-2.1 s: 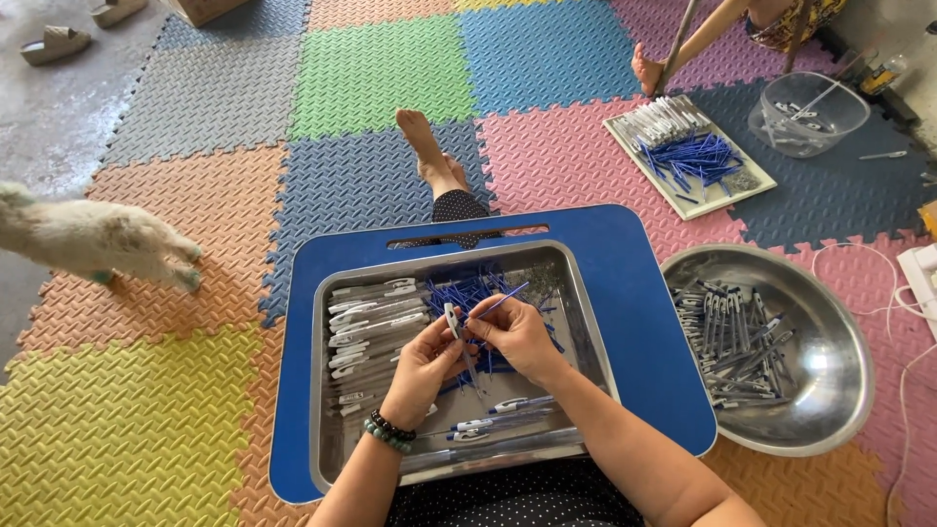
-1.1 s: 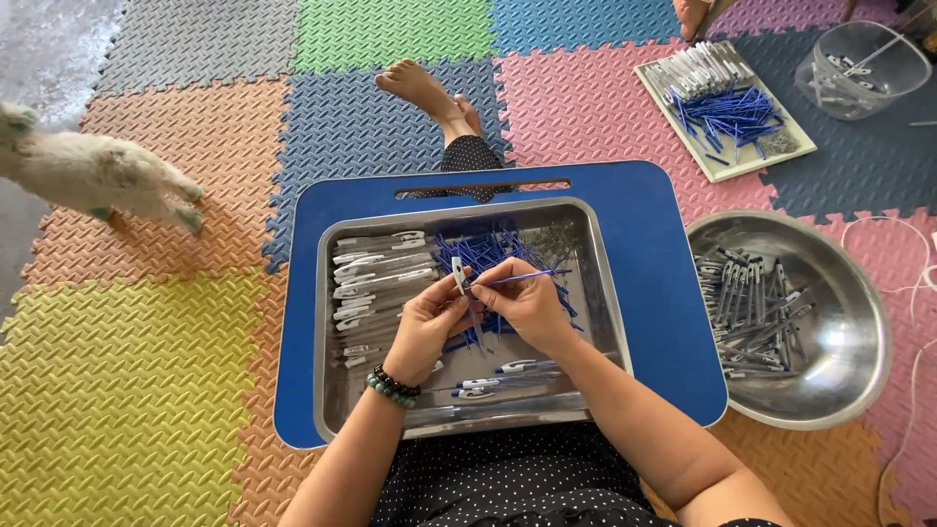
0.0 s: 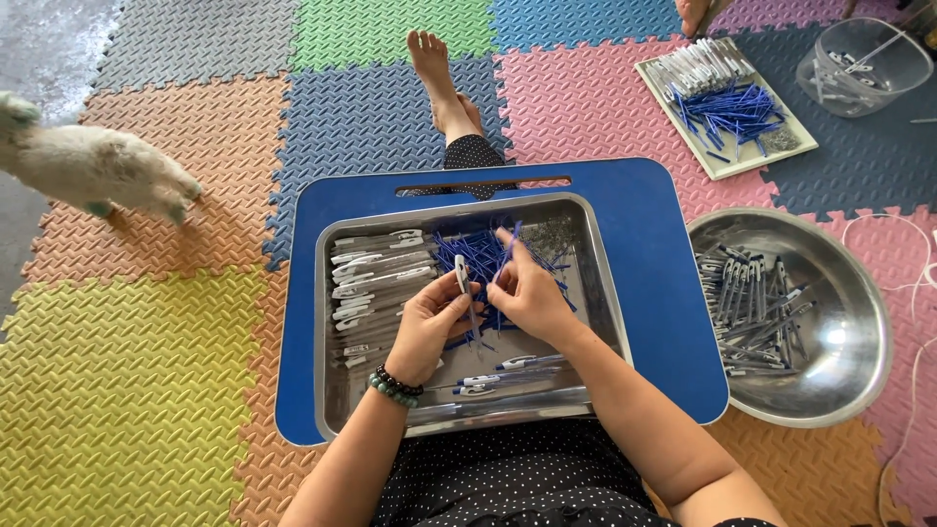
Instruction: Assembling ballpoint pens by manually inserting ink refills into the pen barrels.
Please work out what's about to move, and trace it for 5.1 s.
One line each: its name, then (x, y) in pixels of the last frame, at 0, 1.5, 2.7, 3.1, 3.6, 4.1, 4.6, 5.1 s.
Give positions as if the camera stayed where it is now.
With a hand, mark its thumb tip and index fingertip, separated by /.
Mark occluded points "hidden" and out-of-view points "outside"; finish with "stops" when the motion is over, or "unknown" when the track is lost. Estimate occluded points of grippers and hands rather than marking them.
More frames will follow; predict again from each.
clear pen with white clip: (468, 297) (467, 330) (480, 351) (425, 285) (339, 323) (363, 317) stops
clear pen with white clip: (505, 378) (505, 378) (505, 378) (505, 378) (505, 378) (520, 375) (510, 308) (483, 305)
blue ink refill: (507, 253) hidden (504, 265) (573, 219) (575, 217) (576, 216) (580, 218) (515, 244)
left hand: (465, 295)/(463, 269) (478, 302)/(485, 285) (484, 316)/(489, 307) (426, 297)/(434, 276) (422, 317)/(425, 301) (493, 396)/(491, 382) (488, 324)/(496, 307) (475, 300)/(471, 293)
right hand: (493, 289)/(501, 234) (492, 262)/(478, 273) (502, 262)/(495, 258) (554, 230)/(555, 227) (562, 231)/(567, 231) (563, 234)/(567, 235) (565, 237)/(566, 238) (501, 254)/(493, 271)

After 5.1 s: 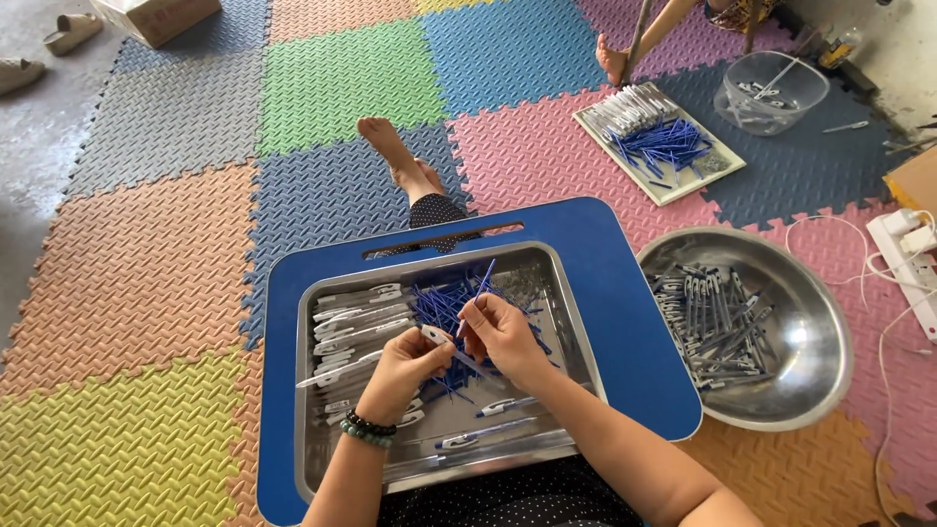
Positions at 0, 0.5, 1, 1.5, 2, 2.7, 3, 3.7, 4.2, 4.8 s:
clear pen with white clip: (455, 353) (448, 354) (448, 351) (448, 350) (438, 355) (461, 381) (463, 380) (456, 382) (449, 391) (427, 387)
blue ink refill: (479, 291) (481, 298) (476, 311) (477, 321) (480, 311) (475, 320) (473, 324) (470, 319) (467, 315) (474, 321)
left hand: (449, 349)/(446, 342) (445, 349)/(434, 310) (449, 349)/(435, 310) (451, 352)/(433, 314) (442, 354)/(425, 319) (464, 379)/(462, 343) (465, 389)/(469, 345) (459, 379)/(455, 325) (455, 371)/(463, 348) (437, 358)/(442, 356)
right hand: (466, 302)/(462, 319) (464, 309)/(464, 307) (452, 332)/(458, 325) (449, 337)/(460, 331) (459, 334)/(462, 293) (462, 322)/(470, 337) (477, 311)/(466, 323) (459, 324)/(454, 334) (460, 317)/(455, 326) (478, 308)/(473, 317)

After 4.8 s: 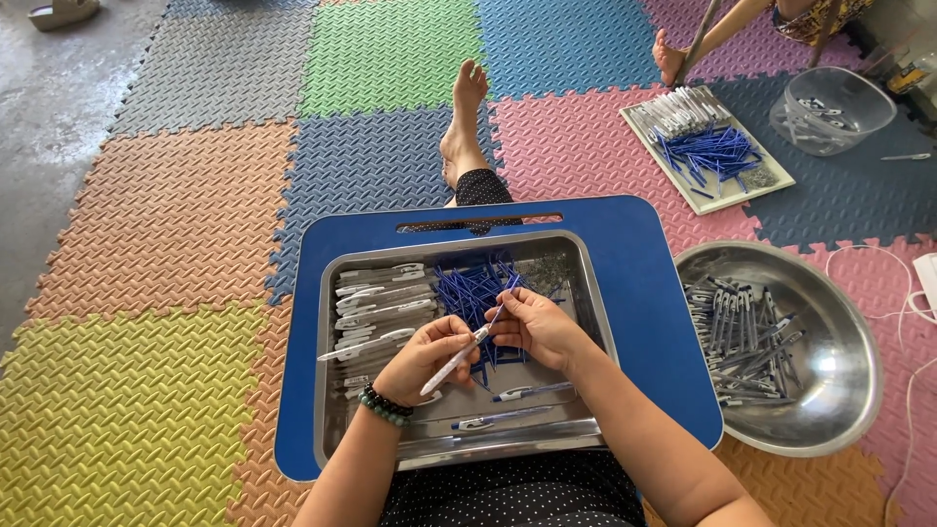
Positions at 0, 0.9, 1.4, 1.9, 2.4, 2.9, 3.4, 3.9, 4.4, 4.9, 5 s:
clear pen with white clip: (454, 362) (393, 288) hidden hidden hidden hidden hidden hidden hidden hidden hidden
clear pen with white clip: (534, 389) (534, 389) (534, 389) (534, 389) (534, 389) (534, 389) (526, 376) (467, 324) stops
blue ink refill: (504, 303) (578, 248) (577, 248) (575, 249) (577, 245) (576, 246) (578, 243) (518, 283) (505, 297) stops
left hand: (464, 335)/(468, 334) (386, 291)/(395, 281) (451, 309)/(450, 284) (382, 305)/(354, 269) (430, 321)/(417, 272) (469, 334)/(469, 303) (509, 382)/(507, 371) (448, 301)/(458, 287) (454, 308)/(458, 286) stops
right hand: (509, 291)/(503, 299) (567, 253)/(569, 256) (566, 253)/(566, 256) (565, 253)/(565, 256) (567, 250)/(564, 253) (564, 251)/(563, 255) (569, 247)/(565, 249) (492, 295)/(493, 294) (475, 317)/(482, 309) stops

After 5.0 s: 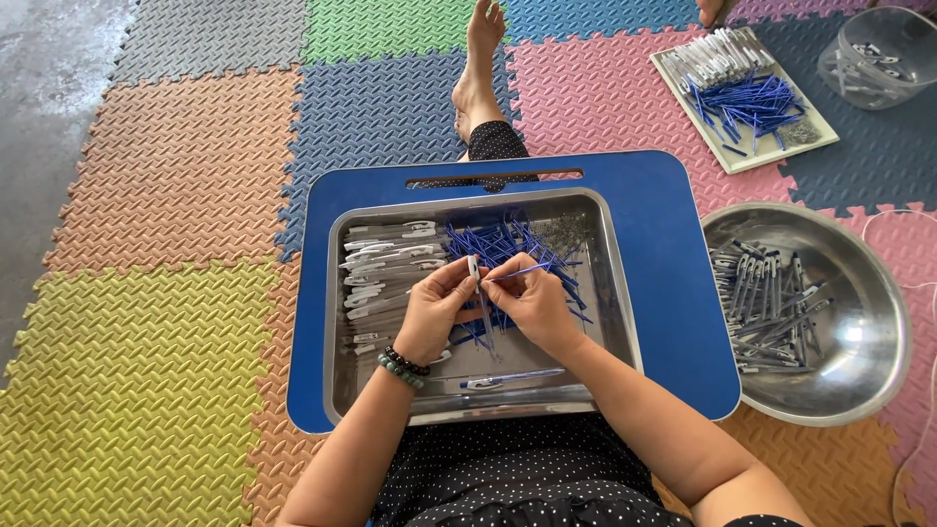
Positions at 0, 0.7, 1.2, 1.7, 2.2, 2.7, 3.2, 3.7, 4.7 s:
clear pen with white clip: (482, 303) (466, 296) (488, 331) (486, 335) (464, 307) (458, 338) (473, 339) (475, 345) hidden
blue ink refill: (518, 272) (517, 245) (526, 248) (535, 250) (521, 257) (508, 263) (511, 258) (553, 230) (598, 220)
left hand: (468, 278)/(469, 256) (451, 269)/(453, 249) (492, 308)/(493, 288) (483, 303)/(488, 275) (462, 283)/(474, 279) (465, 299)/(477, 292) (472, 299)/(482, 292) (476, 299)/(486, 291) (492, 388)/(490, 379)
right hand: (486, 287)/(490, 281) (495, 292)/(516, 231) (498, 270)/(501, 283) (553, 230)/(538, 233) (497, 272)/(480, 273) (507, 270)/(521, 262) (506, 275)/(504, 261) (541, 243)/(546, 229) (580, 233)/(579, 227)

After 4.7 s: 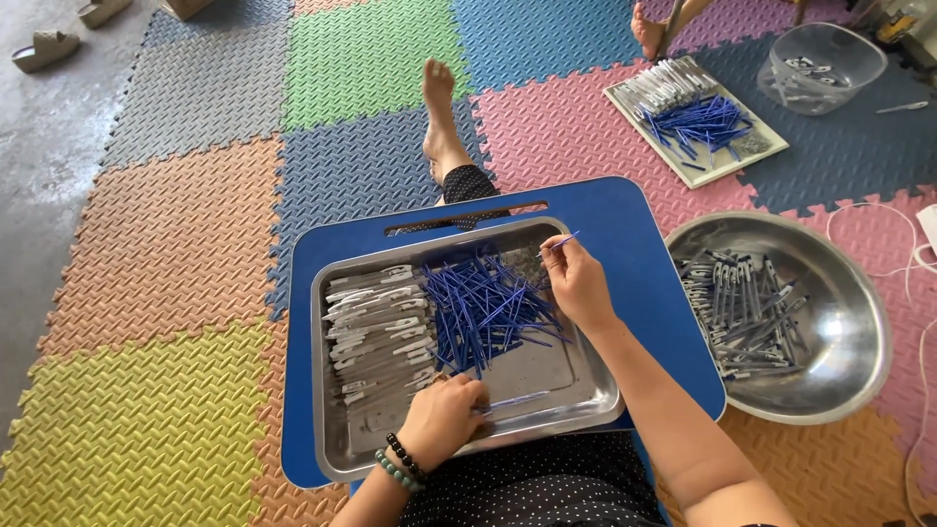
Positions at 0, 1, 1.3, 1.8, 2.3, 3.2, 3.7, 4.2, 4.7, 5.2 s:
clear pen with white clip: (501, 404) (461, 335) (460, 336) (458, 331) (458, 331) (472, 355) (473, 381) (440, 339) (426, 328) (444, 323)
blue ink refill: (561, 242) (497, 281) (487, 296) (492, 303) (482, 328) (498, 293) (507, 274) hidden hidden hidden
left hand: (482, 417)/(479, 408) (462, 336)/(448, 293) (463, 337)/(451, 294) (465, 333)/(451, 292) (464, 332)/(449, 294) (478, 360)/(479, 322) (478, 380)/(487, 333) (442, 322)/(457, 316) (431, 319)/(449, 317) (460, 325)/(444, 343)
right hand: (546, 256)/(544, 251) (475, 295)/(484, 287) (463, 316)/(471, 306) (465, 321)/(468, 314) (461, 330)/(456, 321) (468, 295)/(479, 309) (523, 250)/(507, 254) (479, 289)/(459, 293) (468, 305)/(454, 300) (482, 287)/(448, 308)

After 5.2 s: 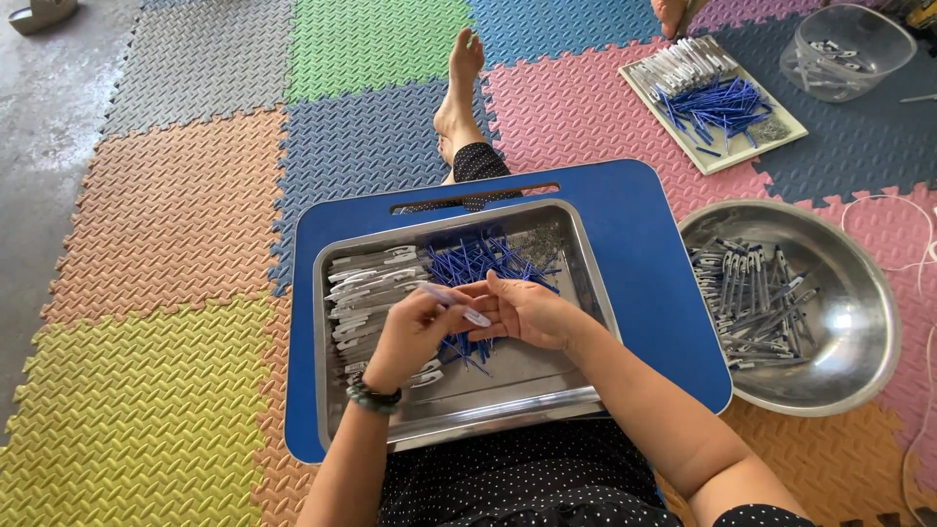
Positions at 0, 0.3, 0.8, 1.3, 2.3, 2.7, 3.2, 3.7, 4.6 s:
clear pen with white clip: (454, 305) (493, 346) (540, 374) (507, 356) (467, 325) (499, 334) (549, 311) (625, 295) (625, 295)
left hand: (469, 308)/(451, 324) (489, 355)/(474, 365) (495, 372)/(506, 356) (493, 360)/(499, 346) (450, 314)/(443, 285) (471, 305)/(484, 276) (494, 313)/(497, 272) (477, 335)/(481, 313) (449, 320)/(455, 305)
right hand: (491, 269)/(457, 290) (515, 287)/(492, 295) (566, 329)/(566, 330) (555, 366)/(551, 347) (501, 357)/(487, 322) (506, 334)/(492, 317) (546, 315)/(543, 287) (636, 297)/(637, 292) (643, 292)/(647, 291)

